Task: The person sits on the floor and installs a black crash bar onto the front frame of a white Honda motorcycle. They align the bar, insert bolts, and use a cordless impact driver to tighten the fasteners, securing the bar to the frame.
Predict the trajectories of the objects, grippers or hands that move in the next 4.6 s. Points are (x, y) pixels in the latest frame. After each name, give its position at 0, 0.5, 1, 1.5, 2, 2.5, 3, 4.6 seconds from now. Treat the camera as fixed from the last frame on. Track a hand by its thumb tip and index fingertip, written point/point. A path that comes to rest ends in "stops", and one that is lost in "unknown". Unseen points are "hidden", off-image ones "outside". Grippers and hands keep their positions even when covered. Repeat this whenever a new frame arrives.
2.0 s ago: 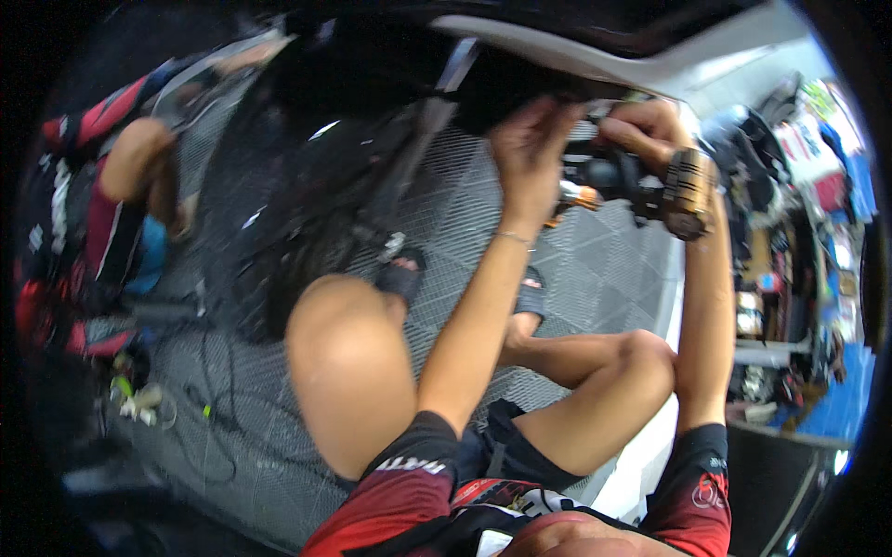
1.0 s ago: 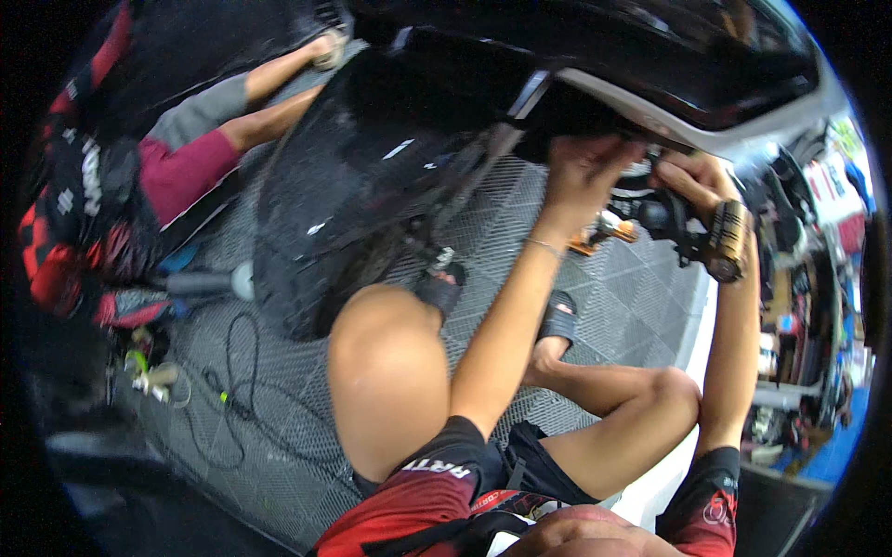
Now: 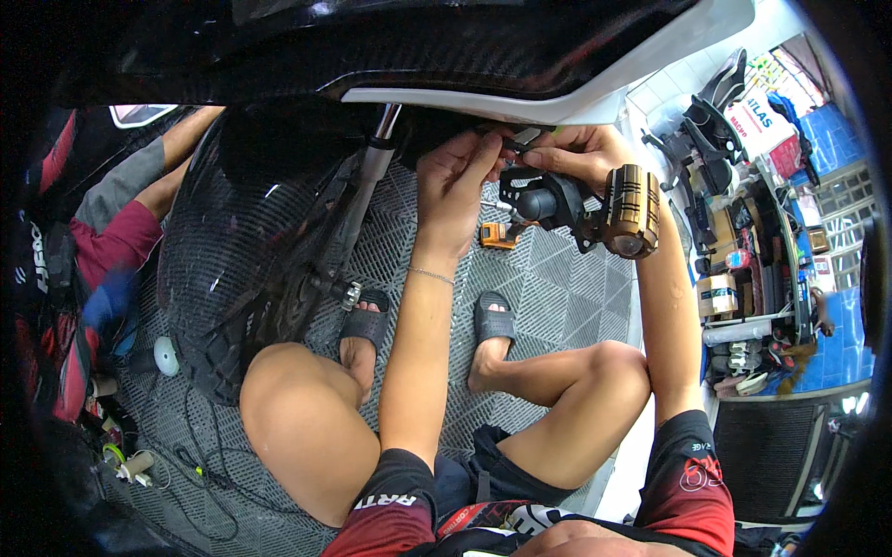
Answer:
black wire with plug connector: (505, 138) (499, 140) (505, 143) (489, 141) (495, 139) (497, 138) (472, 137) (493, 163)
left hand: (494, 139)/(508, 140) (475, 132)/(492, 147) (488, 149)/(490, 132) (475, 144)/(481, 136) (487, 143)/(489, 137) (490, 143)/(491, 138) (453, 145)/(465, 127) (469, 169)/(489, 152)

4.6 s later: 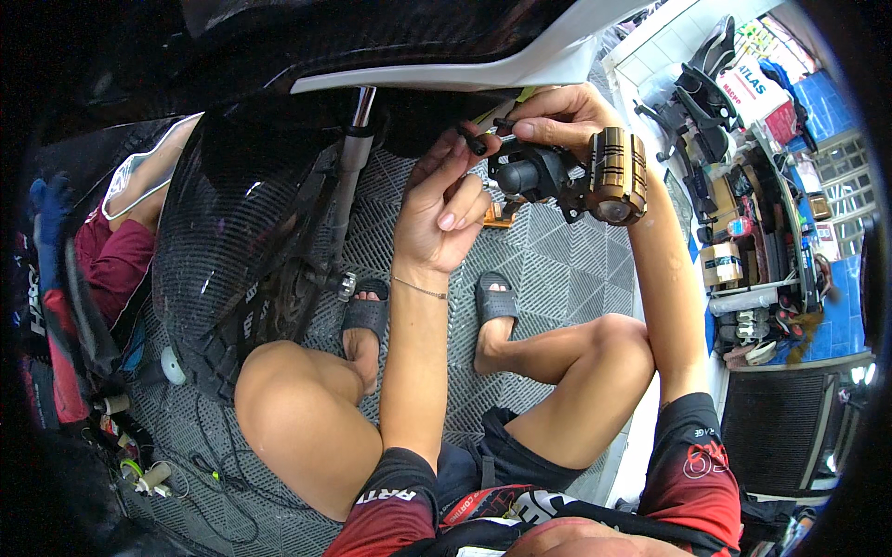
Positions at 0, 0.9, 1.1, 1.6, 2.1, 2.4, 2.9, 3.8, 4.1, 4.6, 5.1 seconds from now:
black crash bar with gold spotlight and horn: (581, 174) (575, 176) (572, 176) (573, 169) (562, 154) (547, 146) (538, 144) (560, 176) (562, 175) (557, 165) (551, 158)
black wire with plug connector: (472, 141) (464, 137) (460, 143) (409, 137) (468, 120) (460, 122) (411, 127) (423, 139) (455, 133) (517, 124) (505, 119)
left hand: (449, 149)/(468, 130) (441, 145)/(469, 129) (437, 149)/(465, 131) (421, 144)/(418, 116) (462, 124)/(465, 118) (451, 113)/(455, 120) (417, 127)/(414, 136) (444, 148)/(436, 158) (431, 164)/(403, 124) (497, 144)/(513, 120) (490, 133)/(488, 115)
right hand: (516, 134)/(506, 127) (509, 143)/(500, 135) (506, 143)/(497, 138) (511, 139)/(506, 134) (512, 126)/(511, 130) (503, 116)/(502, 121) (497, 111)/(490, 106) (524, 149)/(501, 129) (529, 142)/(501, 133) (524, 131)/(497, 132) (512, 121)/(492, 124)

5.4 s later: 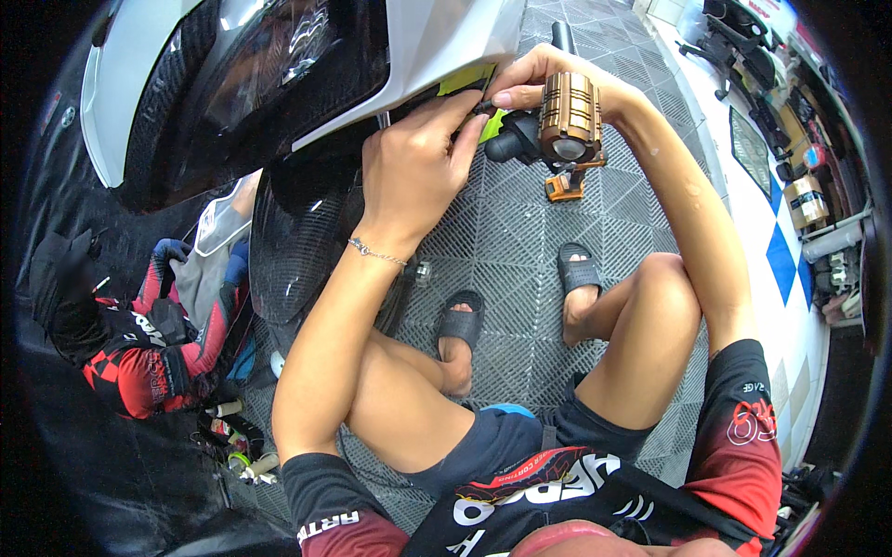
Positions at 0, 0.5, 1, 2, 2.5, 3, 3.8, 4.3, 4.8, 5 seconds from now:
black wire with plug connector: (479, 110) (474, 112) (456, 112) (447, 133) (447, 133) (446, 134) (454, 118) (459, 114) stops
left hand: (478, 120)/(472, 100) (474, 124)/(467, 108) (443, 128)/(445, 116) (432, 121)/(453, 116) (430, 123)/(456, 118) (431, 124)/(455, 118) (437, 109)/(446, 114) (450, 107)/(450, 114) stops
right hand: (497, 107)/(486, 109) (496, 110)/(486, 108) (484, 101)/(481, 104) (490, 124)/(493, 112) (489, 124)/(493, 113) (487, 123)/(492, 112) (492, 123)/(492, 114) (495, 122)/(495, 113) stops

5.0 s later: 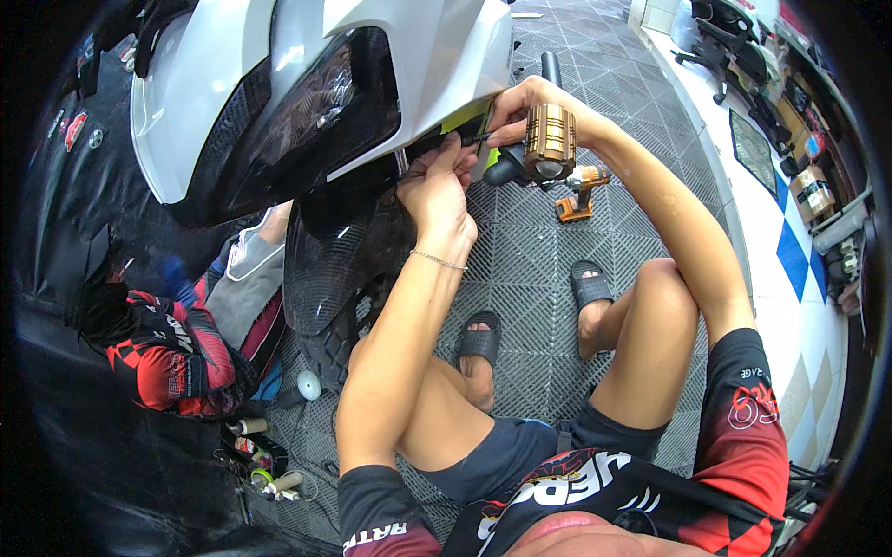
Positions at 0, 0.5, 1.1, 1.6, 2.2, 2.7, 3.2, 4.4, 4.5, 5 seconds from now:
black crash bar with gold spotlight and horn: (532, 152) (533, 149) (538, 151) (553, 144) (558, 140) (558, 154) (558, 155) (543, 145) (543, 144) (560, 137)
left hand: (453, 136)/(454, 143) (456, 133)/(456, 141) (464, 137)/(458, 141) (477, 128)/(484, 139) (466, 142)/(479, 143) (456, 144)/(464, 140) (470, 139)/(478, 136) unknown
right hand: (493, 144)/(492, 137) (491, 143)/(494, 135) (493, 145)/(495, 138) (499, 132)/(518, 127) (499, 135)/(515, 138) (493, 138)/(502, 145) (496, 140)/(502, 144) (476, 143)/(486, 147) (475, 141)/(486, 146) (533, 126)/(533, 121)

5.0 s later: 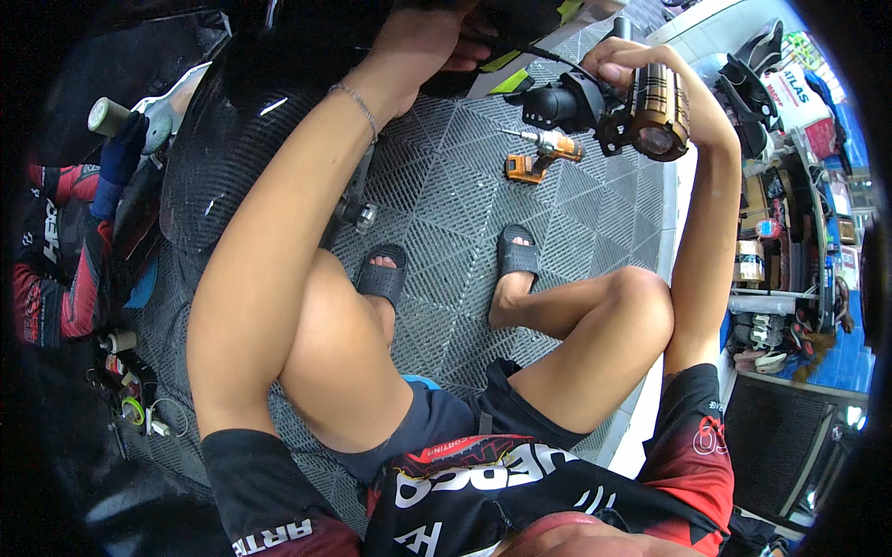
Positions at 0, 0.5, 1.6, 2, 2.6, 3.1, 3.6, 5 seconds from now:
black crash bar with gold spotlight and horn: (622, 109) (615, 111) (607, 111) (610, 114) (616, 114) (615, 112) (609, 112) (590, 108)
black wire with plug connector: hidden (516, 39) (527, 44) (530, 47) (533, 53) (539, 45) (536, 43) (521, 49)
right hand: (605, 82)/(595, 74) (592, 66)/(576, 62) (555, 66)/(551, 56) (552, 66)/(548, 55) (551, 66)/(543, 50) (555, 64)/(547, 50) (551, 56)/(545, 59) (541, 61)/(534, 62)

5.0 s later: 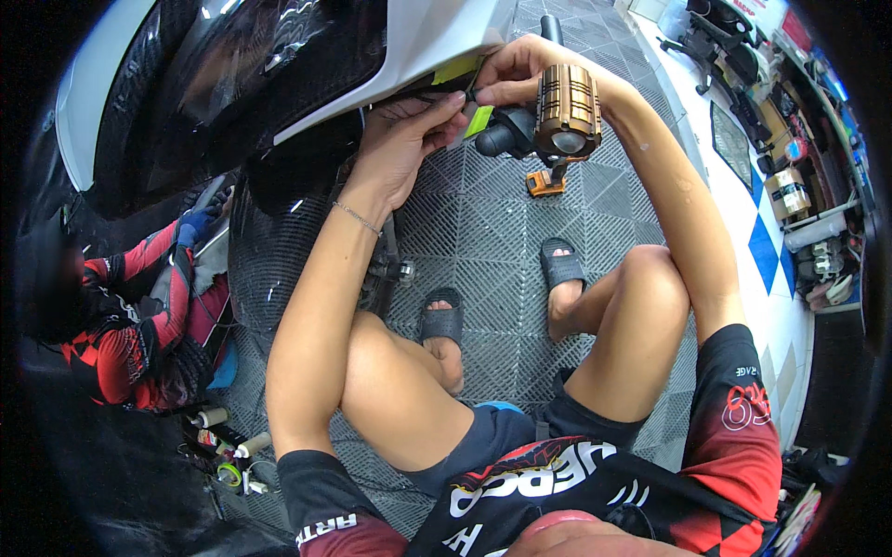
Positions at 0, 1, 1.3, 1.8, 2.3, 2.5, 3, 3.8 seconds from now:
black wire with plug connector: (463, 96) (467, 91) (464, 86) (461, 87) (469, 84) (468, 85) (467, 86) (475, 81)
right hand: (481, 100)/(484, 99) (480, 85)/(482, 97) (479, 83)/(474, 95) (480, 80)/(473, 89) (483, 82)/(480, 98) (480, 82)/(481, 101) (477, 88)/(468, 84) (489, 90)/(480, 87)

